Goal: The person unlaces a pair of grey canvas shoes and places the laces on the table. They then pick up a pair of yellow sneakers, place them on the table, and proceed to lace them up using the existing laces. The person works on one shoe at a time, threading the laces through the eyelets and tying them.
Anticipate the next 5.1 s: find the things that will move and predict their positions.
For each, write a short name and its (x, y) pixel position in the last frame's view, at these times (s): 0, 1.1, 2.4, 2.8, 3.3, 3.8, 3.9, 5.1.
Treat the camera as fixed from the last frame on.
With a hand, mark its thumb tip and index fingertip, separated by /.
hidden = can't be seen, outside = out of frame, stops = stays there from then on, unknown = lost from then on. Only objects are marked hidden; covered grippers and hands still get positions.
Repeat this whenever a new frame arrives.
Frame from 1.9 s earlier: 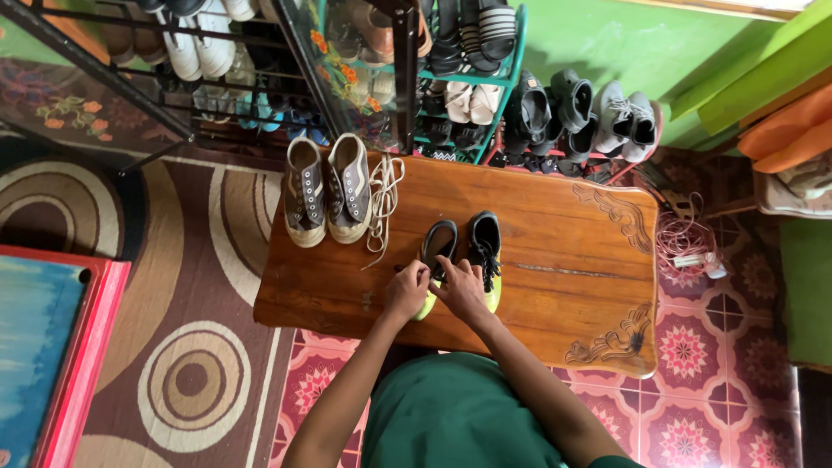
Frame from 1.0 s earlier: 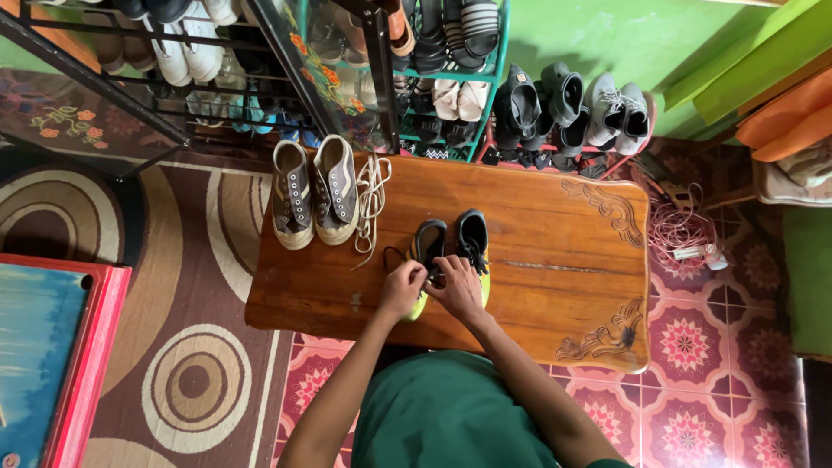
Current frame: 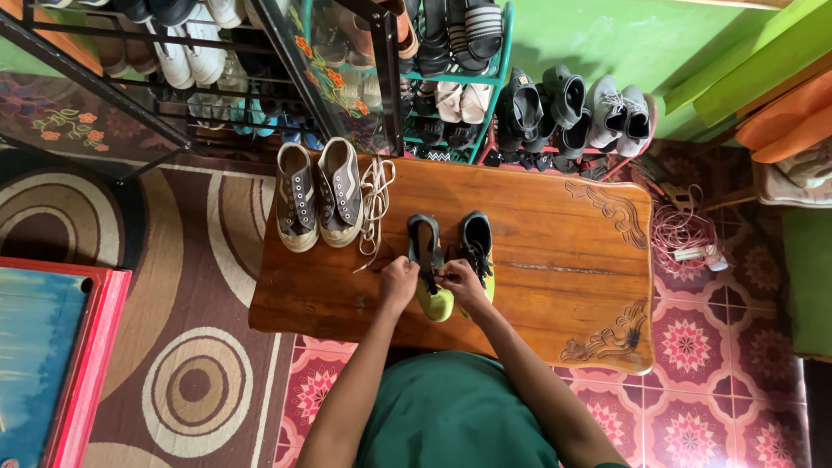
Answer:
yellow and black sneaker: (429, 266) (432, 262) (422, 270) (417, 264) (423, 268) (414, 279) stops
black shoelace: (433, 274) (436, 271) (426, 279) (440, 268) (424, 284) (430, 284) (425, 284) (415, 284)
left hand: (416, 261)/(411, 268) (420, 259)/(416, 266) (417, 269)/(413, 276) (408, 263)/(404, 270) (414, 269)/(410, 276) (405, 270)/(401, 275) (406, 271)/(402, 276) (409, 289)/(409, 280)
right hand: (434, 279)/(440, 274) (453, 267)/(455, 257) (429, 278)/(429, 276) (472, 255)/(475, 255) (424, 279)/(422, 276) (448, 275)/(455, 259) (436, 275)/(437, 257) (424, 278)/(430, 273)

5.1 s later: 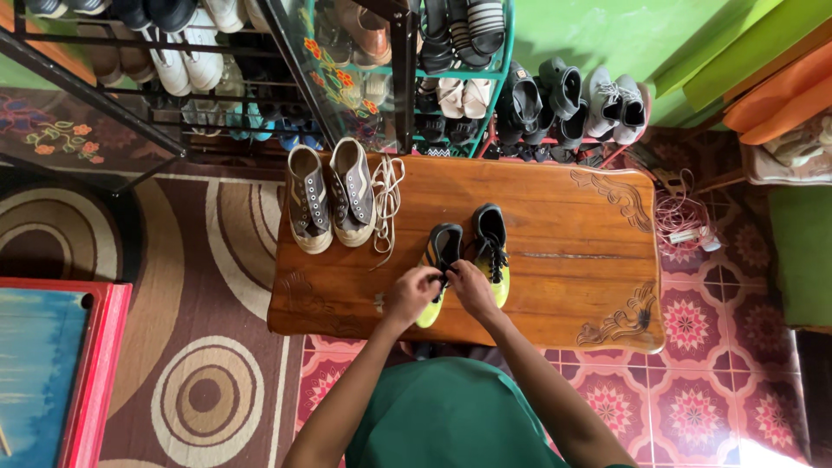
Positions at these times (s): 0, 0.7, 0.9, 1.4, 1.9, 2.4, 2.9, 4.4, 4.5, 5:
black shoelace: (439, 279) (420, 280) (421, 283) (437, 281) (431, 282) (434, 281) (434, 283) (437, 280) (438, 282) (451, 274)
left hand: (435, 285)/(434, 275) (391, 277)/(387, 281) (388, 274)/(383, 273) (435, 284)/(434, 282) (422, 279)/(424, 266) (418, 274)/(416, 277) (442, 272)/(422, 279) (434, 272)/(427, 274) stops
right hand: (448, 273)/(453, 268) (447, 271)/(451, 269) (444, 271)/(449, 269) (444, 271)/(449, 269) (449, 270)/(452, 271) (456, 269)/(460, 270) (453, 275)/(466, 252) (438, 287)/(439, 283) (439, 286)/(442, 285) (477, 266)/(479, 263)

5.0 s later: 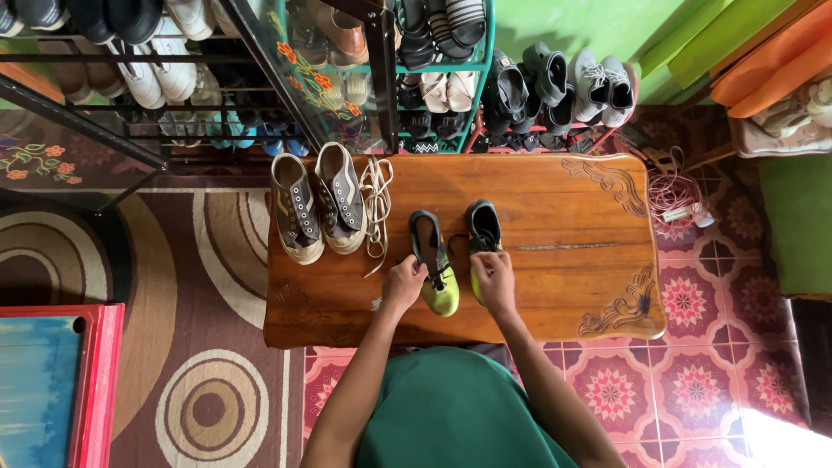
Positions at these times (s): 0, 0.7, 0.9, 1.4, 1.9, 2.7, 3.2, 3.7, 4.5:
black shoelace: (447, 269) (441, 272) (452, 267) (433, 275) (449, 264) (446, 278) (446, 277) (431, 277) (427, 285)
left hand: (426, 265)/(418, 270) (424, 266)/(416, 268) (423, 265)/(415, 269) (426, 264)/(418, 267) (422, 262)/(415, 267) (435, 263)/(428, 265) (425, 268)/(417, 270) (433, 280)/(430, 282) (413, 280)/(410, 290)
right hand: (474, 259)/(475, 256) (456, 278)/(454, 270) (488, 254)/(487, 250) (435, 280)/(435, 280) (488, 250)/(490, 250) (448, 274)/(447, 272) (464, 263)/(467, 252) (433, 269)/(440, 259) (443, 266)/(448, 260)

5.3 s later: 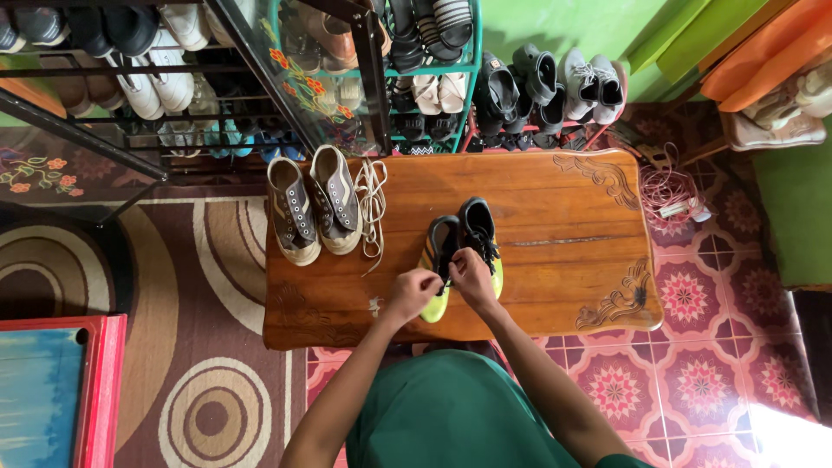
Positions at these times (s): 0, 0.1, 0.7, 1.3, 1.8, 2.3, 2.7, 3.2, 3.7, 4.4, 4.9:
black shoelace: (441, 282) (431, 274) (431, 271) (419, 271) (418, 276) (416, 274) (422, 271) (424, 277) (432, 280) (446, 277) (446, 271)
left hand: (436, 280)/(435, 280) (413, 267)/(414, 268) (443, 283)/(439, 279) (400, 256)/(399, 247) (419, 272)/(419, 279) (418, 269)/(408, 260) (432, 263)/(422, 263) (425, 265)/(419, 266) (426, 266)/(419, 269) (437, 266)/(429, 266) (426, 263)/(420, 267)
right hand: (450, 265)/(456, 259) (454, 264)/(460, 258) (446, 263)/(451, 257) (446, 262)/(450, 256) (450, 262)/(452, 260) (446, 265)/(446, 263) (433, 280)/(432, 278) (433, 284)/(434, 284) (439, 287)/(436, 282) (452, 278)/(451, 277) (469, 260)/(467, 254)

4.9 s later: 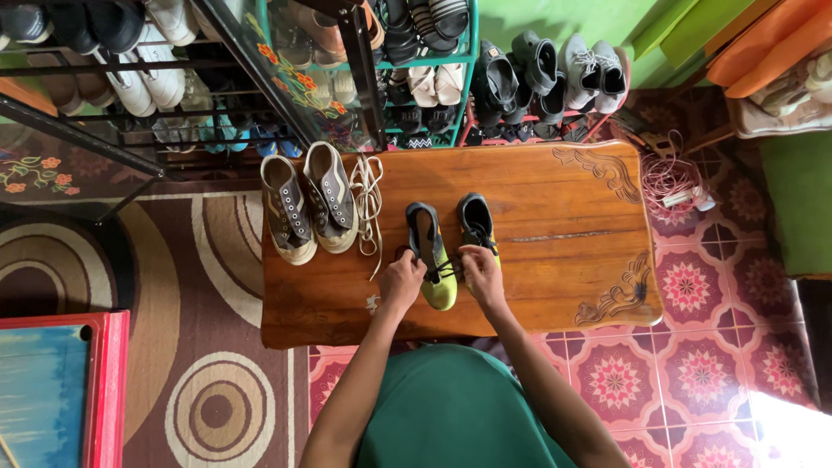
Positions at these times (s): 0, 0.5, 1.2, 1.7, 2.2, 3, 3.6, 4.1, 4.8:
black shoelace: (442, 268) (432, 277) (435, 268) (428, 274) (443, 267) (424, 283) (423, 280) (428, 282) (449, 277)
left hand: (421, 260)/(416, 264) (428, 263)/(419, 264) (417, 259)/(410, 262) (421, 264)/(413, 262) (413, 262)/(407, 264) (418, 273)/(409, 272) (420, 269)/(415, 279) (425, 273)/(418, 280) (429, 273)/(422, 270)
right hand: (465, 256)/(463, 250) (435, 278)/(436, 279) (457, 265)/(462, 247) (432, 279)/(431, 278) (472, 261)/(470, 256) (431, 283)/(428, 281) (427, 277)/(426, 270) (434, 282)/(433, 276) (469, 259)/(479, 240)

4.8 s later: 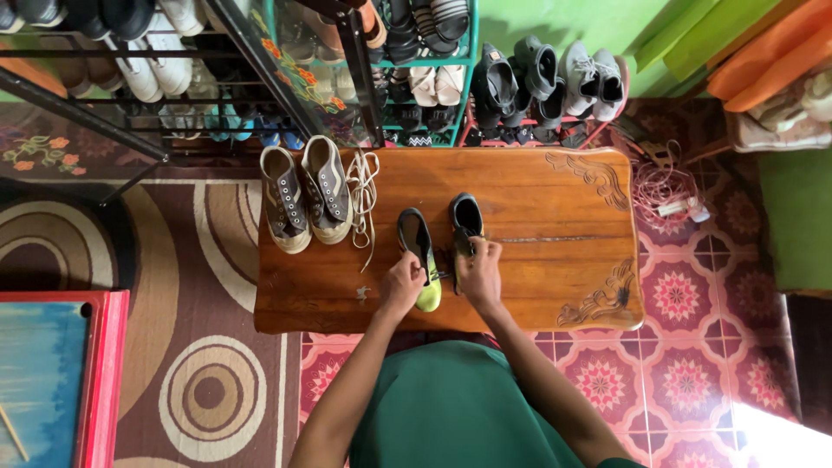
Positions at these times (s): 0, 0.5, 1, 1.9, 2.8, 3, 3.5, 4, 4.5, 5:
yellow and black sneaker: (420, 259) (428, 257) (429, 256) stops
black shoelace: (442, 274) (434, 276) (426, 273) (423, 275) (417, 276) (403, 271) (404, 273) (396, 278) (383, 264) (379, 266)
left hand: (423, 269)/(416, 266) (430, 280)/(431, 277) (416, 274)/(406, 262) (393, 276)/(384, 266) (398, 275)/(391, 261) (435, 275)/(434, 266) (430, 276)/(430, 274) (363, 273)/(359, 270) (430, 266)/(417, 266) (432, 256)/(418, 258)
right hand: (462, 258)/(474, 240) (438, 259)/(443, 247) (437, 262)/(445, 251) (441, 262)/(446, 252) (442, 258)/(447, 252) (444, 253)/(445, 250) (437, 254)/(444, 253) (440, 252)/(447, 250) (433, 278)/(433, 266) (429, 276)/(434, 273)

